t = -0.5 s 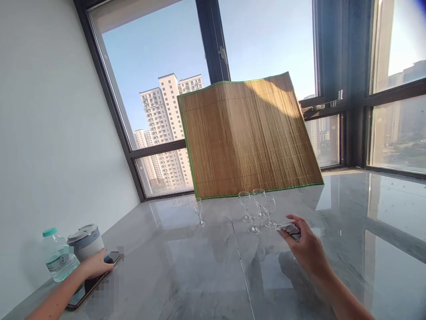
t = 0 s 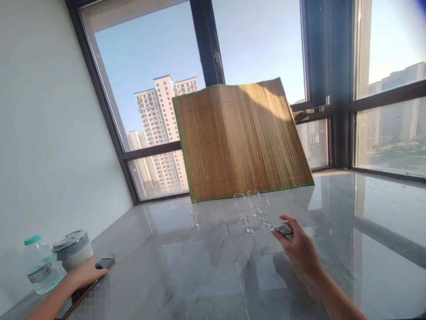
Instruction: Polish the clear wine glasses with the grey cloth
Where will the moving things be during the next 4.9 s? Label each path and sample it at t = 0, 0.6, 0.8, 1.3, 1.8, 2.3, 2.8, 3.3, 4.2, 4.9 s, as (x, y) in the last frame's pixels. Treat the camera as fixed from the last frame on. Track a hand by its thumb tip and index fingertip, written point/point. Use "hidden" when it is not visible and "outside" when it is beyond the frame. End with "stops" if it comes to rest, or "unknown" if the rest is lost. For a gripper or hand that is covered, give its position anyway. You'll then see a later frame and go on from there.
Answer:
clear wine glass: (247, 219) (247, 219) (247, 219) (247, 219) (247, 219) (247, 219) (249, 217) (238, 224) (191, 225) (191, 225)
clear wine glass: (240, 209) (240, 209) (240, 209) (240, 209) (240, 209) (240, 209) (240, 209) (240, 209) (240, 209) (222, 210)
left hand: (106, 268)/(100, 260) (103, 270)/(100, 262) (99, 273)/(100, 266) (103, 269)/(99, 262) (105, 267)/(99, 264) (139, 245)/(131, 239) (251, 227)/(240, 215) (243, 229)/(241, 230) (240, 226)/(234, 217) unknown

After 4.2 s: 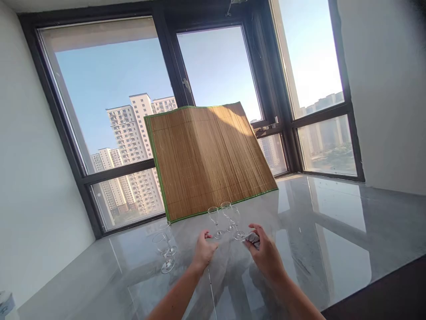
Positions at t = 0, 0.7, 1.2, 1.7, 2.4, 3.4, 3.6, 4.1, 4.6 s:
grey cloth: (252, 239) (251, 239) (250, 237) (250, 237) (250, 239) (251, 239) (250, 239) (245, 248) (242, 257)
clear wine glass: (215, 221) (198, 227) (185, 232) stops
clear wine glass: (228, 217) (228, 217) (228, 217) (227, 216) hidden (185, 256) (188, 253) (185, 249) (185, 249)
clear wine glass: (236, 224) (236, 224) (236, 224) (235, 224) hidden (179, 271) (182, 261) (164, 279) (163, 284)
right hand: (248, 240)/(248, 227) (248, 240)/(248, 228) (248, 239)/(248, 227) (249, 240)/(247, 228) (247, 239)/(248, 228) (247, 240)/(247, 229) (247, 241)/(247, 230) (247, 251)/(241, 235) (246, 260)/(236, 238)

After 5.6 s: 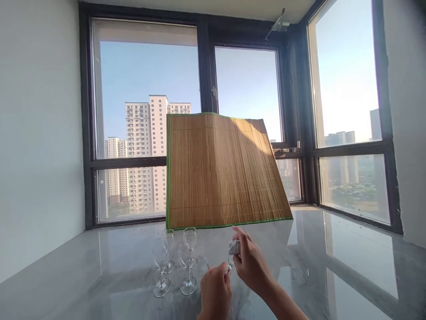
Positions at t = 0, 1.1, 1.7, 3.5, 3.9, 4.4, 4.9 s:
grey cloth: (235, 248) (253, 244) (253, 255) (247, 245) (253, 246) (247, 244) (221, 261)
clear wine glass: (188, 268) (188, 268) (188, 268) (188, 268) (188, 268) (204, 253) (215, 255)
clear wine glass: (228, 264) (232, 254) (237, 259) (244, 237) stops
left hand: (225, 271)/(230, 274) (224, 269)/(228, 273) (226, 265)/(234, 266) (198, 249)/(183, 235) (198, 251)/(180, 246) (210, 256)/(200, 246) (213, 259)/(212, 243)
right hand: (242, 253)/(234, 229) (250, 242)/(257, 228) (250, 255)/(244, 234) (245, 246)/(248, 236) (251, 247)/(258, 236) (247, 247)/(252, 235) (221, 266)/(217, 242)

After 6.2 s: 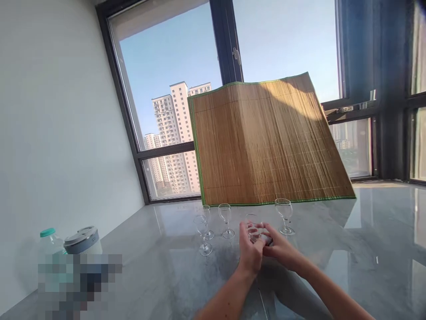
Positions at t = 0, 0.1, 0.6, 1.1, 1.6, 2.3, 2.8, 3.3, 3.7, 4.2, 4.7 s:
grey cloth: (262, 238) (264, 240) (266, 239) (288, 235) (307, 237) (309, 237) (310, 236) (309, 236) (307, 233) (305, 238) (256, 254)
clear wine glass: (203, 235) (203, 235) (203, 235) (203, 235) (203, 235) (203, 235) (203, 235) (203, 235) (203, 234) (217, 236) (247, 239)
clear wine glass: (254, 232) (258, 231) (260, 231) (281, 231) (306, 232) (308, 231) (308, 231) (307, 231) (304, 229) stops
left hand: (265, 238)/(254, 223) (267, 245)/(257, 223) (263, 241)/(253, 219) (239, 227)/(231, 214) (235, 252)/(239, 243) (138, 262)/(139, 256) unknown
right hand: (260, 246)/(256, 225) (259, 251)/(251, 227) (261, 245)/(258, 227) (285, 239)/(287, 224) (306, 236)/(314, 225) (309, 236)/(318, 225) (308, 235)/(318, 226) (308, 236)/(322, 224) (309, 235)/(316, 223) (306, 238)/(319, 227) (268, 265)/(248, 243)

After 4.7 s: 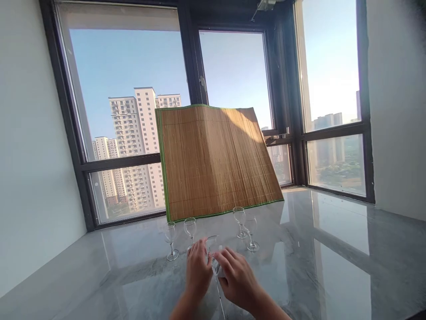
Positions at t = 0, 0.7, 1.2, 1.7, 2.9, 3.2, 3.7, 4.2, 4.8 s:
grey cloth: (217, 265) (220, 240) (222, 237) (214, 251) hidden hidden (219, 259) (214, 253) (225, 251)
clear wine glass: (210, 252) (199, 243) (206, 244) (208, 249) (222, 230) stops
clear wine glass: (191, 234) (191, 234) (191, 234) (191, 234) (191, 234) (191, 236) (193, 238) (206, 243) (212, 250)
left hand: (207, 253)/(208, 239) (198, 247)/(200, 236) (207, 250)/(206, 237) (208, 252)/(211, 237) (197, 244)/(189, 233) (198, 243)/(191, 236) (200, 243)/(197, 240) (203, 250)/(206, 244) (202, 254)/(208, 255)
right hand: (227, 273)/(210, 255) (217, 244)/(218, 227) (219, 235)/(223, 225) (206, 257)/(210, 240) (225, 245)/(228, 229) (222, 248)/(224, 236) (222, 266)/(218, 245) (225, 261)/(212, 240) (231, 252)/(225, 233)

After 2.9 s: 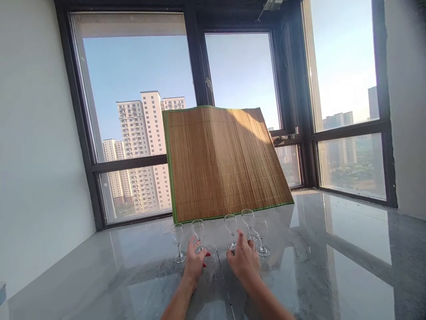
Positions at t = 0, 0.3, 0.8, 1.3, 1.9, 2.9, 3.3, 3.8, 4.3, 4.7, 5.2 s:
grey cloth: hidden hidden (228, 264) (224, 257) (234, 255) (234, 258) hidden hidden hidden hidden (241, 272)
clear wine glass: (178, 243) (178, 243) (178, 243) (178, 243) (178, 243) (178, 243) (178, 243) (181, 243) (186, 244) (190, 244) (235, 265)
clear wine glass: (198, 237) (199, 238) (201, 241) (215, 246) (221, 255) (224, 261) (217, 271) (229, 255) (228, 255) (227, 253) hidden
left hand: (205, 247)/(196, 236) (206, 246)/(198, 238) (208, 246)/(205, 243) (212, 253)/(214, 247) (211, 257)/(217, 259) (224, 266)/(224, 268) (175, 243)/(167, 234) (185, 245)/(180, 240) (189, 245)/(186, 240) (192, 245)/(190, 241) (228, 272)/(238, 257)
right hand: (235, 249)/(237, 232) (231, 252)/(232, 240) (232, 271)/(227, 248) (236, 266)/(221, 244) (241, 257)/(234, 237) (237, 263)/(231, 248) (229, 290)/(211, 267) (241, 269)/(230, 252) (237, 268)/(225, 256) (237, 268)/(227, 248) (250, 282)/(230, 266)

